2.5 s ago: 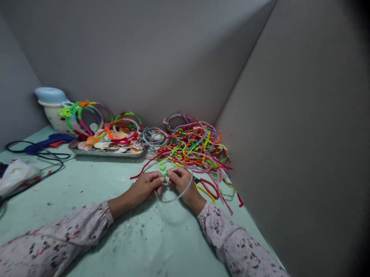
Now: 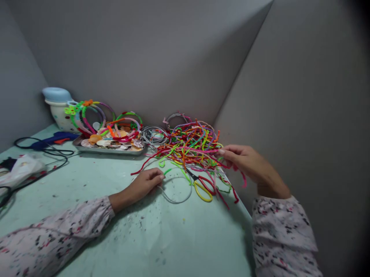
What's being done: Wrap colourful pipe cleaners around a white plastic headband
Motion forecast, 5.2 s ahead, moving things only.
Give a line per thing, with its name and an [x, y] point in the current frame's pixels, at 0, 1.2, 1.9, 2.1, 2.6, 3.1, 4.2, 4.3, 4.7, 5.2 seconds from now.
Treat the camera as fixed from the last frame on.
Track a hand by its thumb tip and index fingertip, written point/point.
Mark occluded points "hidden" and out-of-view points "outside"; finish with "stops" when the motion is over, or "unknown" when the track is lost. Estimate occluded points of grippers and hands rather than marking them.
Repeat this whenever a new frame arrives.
thin white headband with a green-wrapped end: [175, 185] [173, 189] [174, 189] [174, 189] [174, 189] [173, 190] [170, 188] stops
pink pipe cleaner: [212, 152] [175, 162] [175, 162] [175, 162] [176, 163] [176, 164] [171, 163] [171, 163] [174, 163] [175, 160]
right hand: [219, 151]/[220, 160] [170, 168]/[168, 171] [170, 167]/[169, 172] [171, 167]/[170, 172] [171, 168]/[170, 172] [171, 168]/[169, 172] [162, 182]/[162, 180] stops

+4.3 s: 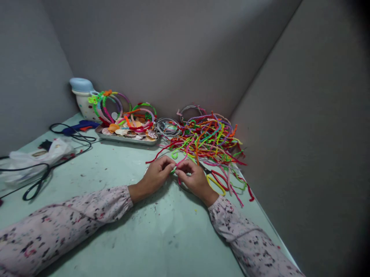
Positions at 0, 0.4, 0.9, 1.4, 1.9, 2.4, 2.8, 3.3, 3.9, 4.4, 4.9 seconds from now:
pink pipe cleaner: [187, 154] [190, 154] [190, 152] [195, 157] [195, 157] [201, 164] [207, 194] [182, 187] [183, 187] [189, 158] [194, 154]
left hand: [175, 164]/[175, 168] [177, 164]/[176, 167] [174, 166]/[171, 173] [172, 169]/[169, 174] [174, 167]/[175, 166] [174, 166]/[173, 171] [179, 169]/[173, 176] [172, 161]/[168, 166] [173, 159]/[171, 166] [181, 169]/[175, 175] [183, 175]/[180, 179]
right hand: [176, 171]/[178, 169] [177, 168]/[178, 167] [177, 170]/[176, 169] [177, 171]/[176, 169] [178, 169]/[178, 167] [180, 169]/[177, 169] [186, 168]/[180, 167] [181, 175]/[173, 173] [183, 165]/[178, 167] [187, 159]/[183, 161] [192, 155]/[188, 160]

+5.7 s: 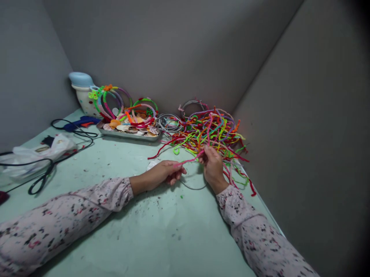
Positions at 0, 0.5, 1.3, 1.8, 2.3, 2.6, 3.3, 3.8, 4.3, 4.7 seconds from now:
pink pipe cleaner: [205, 148] [209, 147] [203, 151] [198, 145] [195, 145] [196, 147] [194, 149] [193, 148] [201, 144] [206, 137]
left hand: [184, 165]/[185, 174] [179, 159]/[182, 170] [180, 162]/[182, 169] [183, 168]/[181, 177] [180, 170]/[176, 176] [181, 166]/[179, 175] [184, 168]/[181, 173] [181, 166]/[180, 172] [183, 171]/[180, 176] [184, 176]/[182, 179]
right hand: [206, 146]/[201, 150] [210, 146]/[205, 150] [189, 157]/[187, 159] [192, 153]/[190, 157] [188, 152]/[188, 158] [190, 153]/[189, 159] [187, 158]/[188, 164] [186, 155]/[189, 161] [192, 153]/[194, 161] [187, 157]/[187, 160]

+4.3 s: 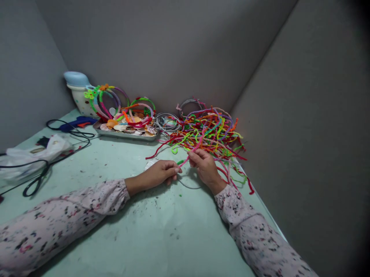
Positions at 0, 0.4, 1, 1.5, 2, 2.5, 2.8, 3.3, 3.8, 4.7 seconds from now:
pink pipe cleaner: [199, 144] [203, 136] [218, 143] [213, 143] [216, 146] [213, 144] [214, 144] [212, 147] [217, 147] [213, 147]
left hand: [181, 170]/[178, 176] [181, 176]/[180, 179] [182, 174]/[178, 180] [175, 171]/[171, 177] [178, 167]/[177, 172] [177, 167]/[177, 172] [173, 168]/[174, 172] [170, 164]/[170, 167] [175, 162]/[177, 169] [175, 166]/[173, 170]
right hand: [190, 153]/[192, 161] [185, 156]/[184, 160] [193, 149]/[195, 157] stops

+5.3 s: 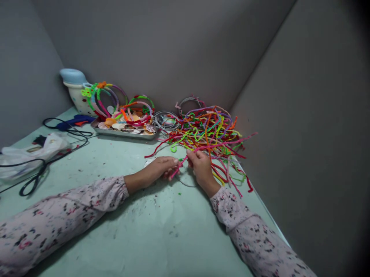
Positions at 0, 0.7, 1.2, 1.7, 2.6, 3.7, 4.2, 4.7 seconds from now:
pink pipe cleaner: [210, 147] [204, 146] [200, 145] [193, 150] [192, 149] [198, 150] stops
left hand: [180, 161]/[181, 170] [180, 168]/[175, 173] [175, 166]/[174, 169] [183, 166]/[185, 172] [180, 164]/[177, 172] [177, 163]/[180, 169] [179, 166]/[177, 172] [180, 165]/[180, 172]
right hand: [189, 150]/[191, 161] [196, 147]/[195, 155] [194, 146]/[194, 153] [189, 150]/[188, 158] [189, 149]/[189, 157] [197, 146]/[197, 153] stops

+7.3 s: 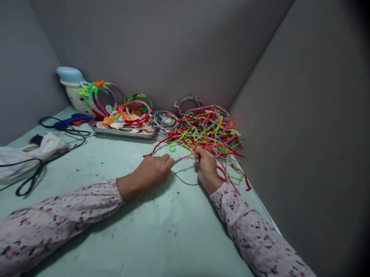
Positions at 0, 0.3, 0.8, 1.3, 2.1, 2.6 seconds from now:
pink pipe cleaner: [199, 151] [199, 152] [197, 152] [198, 151] [193, 153] [192, 151]
left hand: [167, 168]/[169, 169] [174, 170]/[169, 174] [177, 168]/[180, 174] [174, 167]/[174, 172] [179, 169]/[178, 174] [173, 164]/[174, 166]
right hand: [197, 147]/[198, 152] [200, 146]/[199, 152] [198, 148]/[196, 156] [198, 147]/[197, 156] [179, 160]/[179, 163] [181, 155]/[182, 163]

